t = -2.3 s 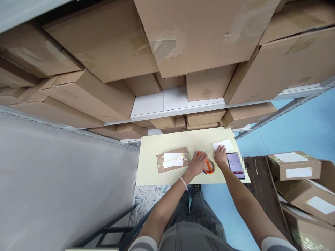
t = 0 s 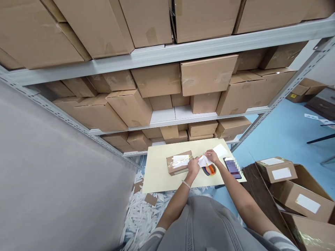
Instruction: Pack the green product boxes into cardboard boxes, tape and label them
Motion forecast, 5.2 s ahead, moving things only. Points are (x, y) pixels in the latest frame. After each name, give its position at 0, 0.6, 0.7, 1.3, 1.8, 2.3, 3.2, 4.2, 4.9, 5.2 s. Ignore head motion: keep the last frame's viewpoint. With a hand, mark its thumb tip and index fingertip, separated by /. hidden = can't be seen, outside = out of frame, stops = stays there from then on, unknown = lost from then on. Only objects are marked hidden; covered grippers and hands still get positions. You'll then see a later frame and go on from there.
white label with yellow corner: (204, 161) (200, 157) (199, 156) (201, 160) (203, 158) (196, 159) (188, 160) (178, 152) stops
white shipping label: hidden hidden hidden hidden hidden (217, 148) (200, 157) stops
left hand: (197, 162)/(200, 160) (195, 158)/(198, 156) (194, 157)/(197, 156) (198, 157)/(200, 156) (203, 153)/(202, 154) (192, 151)/(192, 153) (183, 151)/(182, 156) (178, 153)/(183, 146) (178, 154)/(183, 148) (182, 153)/(186, 147)
right hand: (204, 153)/(204, 156) (204, 146)/(203, 149) (203, 147)/(203, 150) (201, 151)/(202, 153) (202, 150)/(203, 153) (214, 140)/(213, 142) (199, 147)/(198, 147) (181, 150)/(181, 151) (181, 152)/(181, 152) (183, 152)/(183, 152)

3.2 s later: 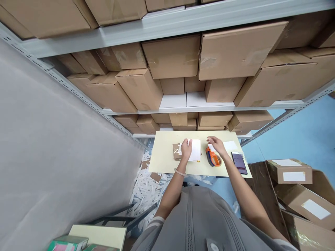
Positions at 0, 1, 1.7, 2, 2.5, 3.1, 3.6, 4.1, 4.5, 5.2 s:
white label with yellow corner: (195, 150) (190, 141) (189, 143) (191, 143) (191, 144) (193, 144) (193, 144) (191, 143) (185, 143) (177, 139)
left hand: (191, 140)/(190, 145) (186, 143)/(192, 136) (186, 144)/(192, 138) (190, 144)/(195, 138) (188, 144)/(194, 137) (192, 146)/(196, 140) (192, 145)/(196, 141) (190, 145)/(195, 140) (185, 140)/(187, 143) (166, 136)/(170, 139)
right hand: (209, 138)/(207, 138) (190, 141)/(189, 141) (189, 143)/(189, 142) (192, 142)/(192, 142) (193, 141)/(191, 143) (193, 143)/(193, 144) (194, 143)/(194, 145) (192, 141)/(192, 143) (189, 144)/(189, 146) (203, 142)/(203, 143)

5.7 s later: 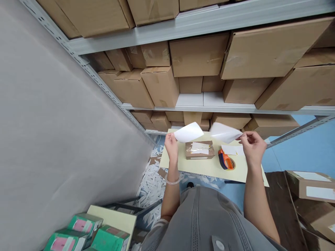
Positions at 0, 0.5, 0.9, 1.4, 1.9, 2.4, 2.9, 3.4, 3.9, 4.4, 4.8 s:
white label with yellow corner: (188, 132) (159, 140) (124, 168) (93, 217) (120, 174) (174, 141) (212, 138) (215, 136) (201, 142) (199, 147) (199, 147)
label backing paper: (225, 132) (211, 126) (150, 146) (123, 177) hidden hidden hidden hidden hidden hidden hidden
left hand: (173, 133)/(174, 136) (147, 141)/(150, 143) (109, 175)/(115, 174) (69, 236)/(81, 228) (107, 177)/(111, 174) (171, 141)/(170, 138) (201, 139)/(200, 138) (204, 139)/(202, 133) (194, 144)/(193, 140) (191, 149)/(194, 146) (191, 149)/(194, 145)
right hand: (242, 135)/(242, 137) (213, 126)/(213, 128) (152, 147)/(152, 149) (117, 167)/(116, 162) (121, 182)/(112, 176) (178, 142)/(174, 138) (226, 136)/(228, 131) (229, 138)/(234, 140) (211, 141)/(210, 141) (207, 146)/(207, 145) (208, 147)/(205, 145)

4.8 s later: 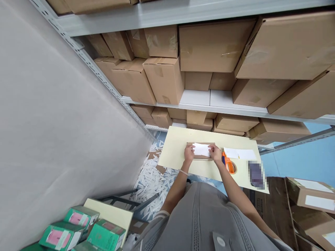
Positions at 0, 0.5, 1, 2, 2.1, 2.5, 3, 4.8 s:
small taped cardboard parcel: (201, 151) (201, 151) (201, 151) (201, 151) (201, 151) (201, 151) (201, 151) (227, 150)
white label with yellow corner: (202, 149) (201, 149) (201, 150) (202, 149) (202, 149) (202, 149) (202, 149) (229, 150)
left hand: (193, 151)/(196, 147) (193, 151)/(196, 148) (193, 151)/(196, 148) (203, 155)/(203, 145) (203, 154)/(203, 145) (196, 151)/(195, 142) (194, 151)/(193, 143) (216, 150)/(215, 143)
right hand: (211, 150)/(208, 148) (211, 150)/(208, 147) (211, 150)/(207, 147) (203, 155)/(203, 147) (203, 155)/(204, 148) (205, 156)/(208, 147) (206, 156)/(208, 148) (263, 172)/(259, 163)

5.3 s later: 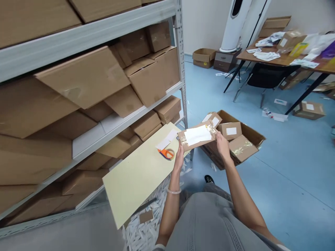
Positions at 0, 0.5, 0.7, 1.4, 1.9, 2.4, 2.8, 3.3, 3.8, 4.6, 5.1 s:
small taped cardboard parcel: (197, 136) (232, 128) (232, 125) (235, 133) (234, 134) (234, 134) hidden hidden hidden hidden hidden
white label with yellow corner: (198, 135) (232, 128) (232, 124) (236, 132) (235, 133) (235, 133) hidden hidden hidden hidden hidden
left hand: (182, 145)/(180, 140) (230, 128)/(222, 126) (232, 126)/(224, 124) (222, 133)/(215, 131) (184, 176)/(173, 174) outside unknown
right hand: (218, 133)/(214, 131) (258, 117)/(251, 119) (257, 112)/(250, 115) (256, 122)/(249, 123) (218, 129)/(212, 128) (208, 161)/(201, 156) outside outside outside outside unknown

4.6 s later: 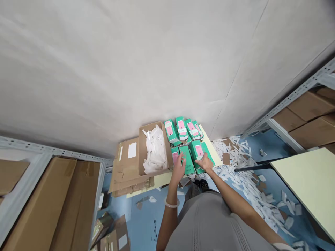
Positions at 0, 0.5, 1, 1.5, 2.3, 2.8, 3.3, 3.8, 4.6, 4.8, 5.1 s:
green product box with pink picture: (198, 153) (218, 151) (304, 181) outside outside outside outside outside outside outside outside
left hand: (186, 159)/(183, 152) (221, 160)/(211, 150) (331, 202)/(300, 178) outside outside outside outside outside outside outside outside
right hand: (196, 160)/(203, 155) (219, 162)/(227, 157) (317, 201)/(328, 197) outside outside outside outside outside outside outside unknown

